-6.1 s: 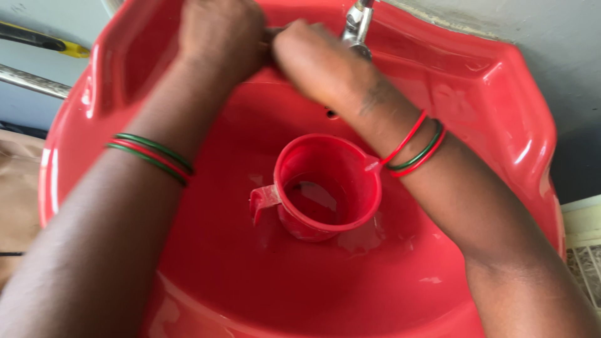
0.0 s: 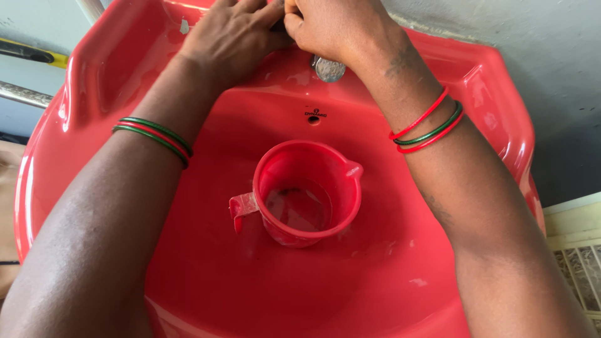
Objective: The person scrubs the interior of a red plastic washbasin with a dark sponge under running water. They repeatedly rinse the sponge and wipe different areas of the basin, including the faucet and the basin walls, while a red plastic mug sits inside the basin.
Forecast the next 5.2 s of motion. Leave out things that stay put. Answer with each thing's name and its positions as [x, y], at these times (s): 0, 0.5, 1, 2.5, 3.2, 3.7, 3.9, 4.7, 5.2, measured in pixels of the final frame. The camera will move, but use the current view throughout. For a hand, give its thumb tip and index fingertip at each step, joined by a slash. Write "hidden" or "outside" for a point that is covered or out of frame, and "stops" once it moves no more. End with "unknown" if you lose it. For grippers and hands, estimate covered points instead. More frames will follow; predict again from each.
dark scrubbing sponge: [280, 32] [272, 30] [293, 40] hidden [316, 23] [356, 32] [386, 38] [408, 50] [392, 40]
left hand: [274, 41]/[298, 37] [258, 38]/[269, 40] [267, 68]/[293, 44] [215, 32]/[211, 31] [309, 29]/outside [295, 62]/[323, 5] [305, 67]/[322, 22] [304, 74]/[310, 36] [294, 45]/[313, 13]

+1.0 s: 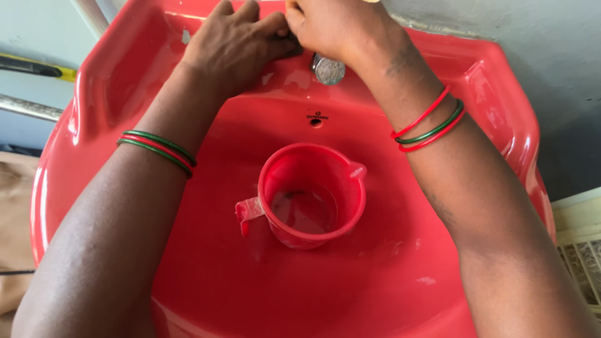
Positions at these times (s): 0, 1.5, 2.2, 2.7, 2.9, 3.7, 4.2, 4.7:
dark scrubbing sponge: [292, 45] hidden [314, 28] [355, 34] [385, 38] [408, 49] [391, 41] [395, 23]
left hand: [268, 73]/[293, 49] [215, 41]/[212, 40] [308, 33]/outside [295, 67]/[321, 9] [306, 71]/[321, 26] [304, 78]/[309, 40] [293, 50]/[311, 18] [346, 72]/[356, 44]
right hand: [291, 2]/[301, 8] [329, 45]/[325, 48] [340, 16]/outside [376, 38]/[366, 38] [411, 36]/[404, 30] [425, 35]/[423, 32] [424, 38]/[394, 31] [407, 42]/[405, 34]

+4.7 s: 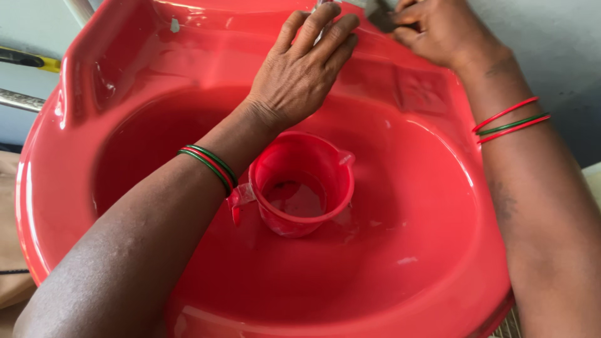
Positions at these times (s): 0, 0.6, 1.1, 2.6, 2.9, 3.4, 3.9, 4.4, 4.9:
dark scrubbing sponge: [381, 18] [350, 20] hidden [456, 31] [408, 36] [371, 19] [368, 18] [413, 66] [367, 62]
left hand: [334, 63]/[344, 35] [328, 77]/[331, 65] [323, 80]/[321, 68] [326, 80]/[317, 75] [326, 78]/[316, 78] [326, 79]/[318, 75] [327, 82]/[319, 76] [327, 77]/[321, 71] [317, 79]/[312, 35]
right hand: [392, 36]/[391, 28] [378, 36]/[367, 29] [356, 62]/[360, 58] [473, 39]/[469, 23] [418, 39]/[416, 34] [389, 27]/[386, 18] [370, 48]/[377, 31] [429, 66]/[429, 65] [377, 51]/[370, 47]

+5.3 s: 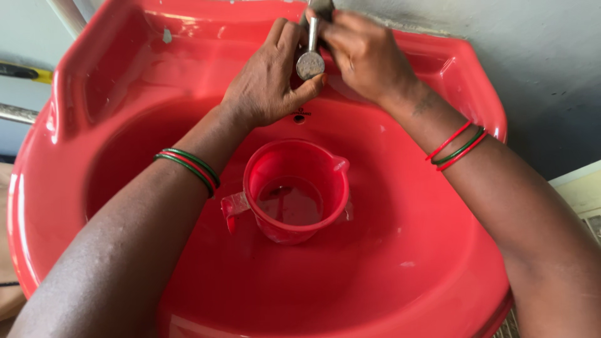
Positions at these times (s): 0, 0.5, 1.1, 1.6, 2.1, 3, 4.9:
dark scrubbing sponge: [321, 13] [331, 60] [303, 91] [316, 89] [282, 4] hidden hidden
left hand: [322, 81]/[306, 29] [292, 35]/[291, 40] [289, 99]/[294, 65] [306, 88]/[292, 73] [273, 16]/outside outside [322, 47]/outside
right hand: [327, 41]/[312, 19] [343, 64]/[334, 55] [324, 106]/[296, 90] [339, 103]/[320, 83] [351, 78]/[340, 65] [343, 74]/[340, 65] unknown

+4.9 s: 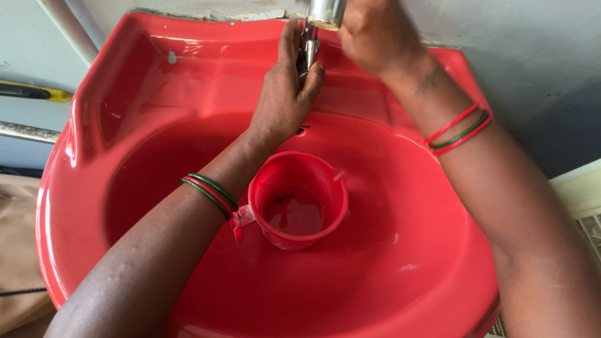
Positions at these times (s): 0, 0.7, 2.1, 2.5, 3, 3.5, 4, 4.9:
dark scrubbing sponge: hidden [326, 63] [370, 50] [333, 51] [439, 75] [370, 81] [431, 96] [337, 108]
left hand: [321, 65]/[291, 17] [324, 96]/[293, 31] [334, 109]/[338, 77] [344, 104]/[354, 60] [421, 96]/[429, 49] [376, 118]/[372, 101] [413, 109]/[423, 97] [301, 144]/[317, 113]

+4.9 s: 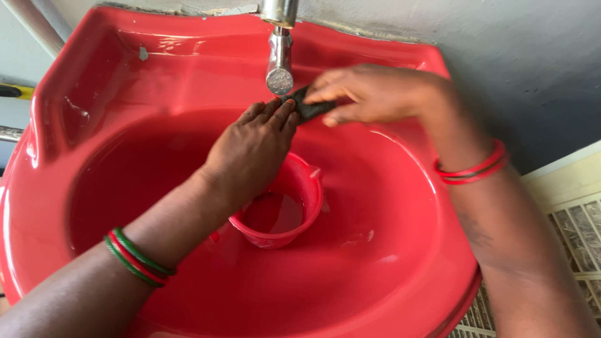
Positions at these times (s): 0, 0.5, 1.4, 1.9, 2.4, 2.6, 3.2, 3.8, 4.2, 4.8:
dark scrubbing sponge: [310, 103] [255, 93] [211, 65] [228, 62] [252, 58] [256, 65] [241, 65] [225, 64] [240, 61] [259, 57]
left hand: [275, 140]/[291, 109] [260, 130]/[250, 104] [196, 107]/[197, 97] [213, 88]/[212, 58] [260, 85]/[265, 60] [245, 79]/[247, 66] [148, 95]/[144, 94] [216, 77]/[215, 75] [188, 85]/[187, 84] [252, 77]/[259, 61]
right hand: [322, 129]/[302, 107] [293, 158]/[266, 103] [250, 125]/[208, 69] [284, 150]/[255, 106] [293, 142]/[268, 112] [296, 141]/[270, 112] [298, 139]/[269, 108] [298, 136]/[270, 107] [311, 133]/[278, 109] [310, 123]/[290, 104]

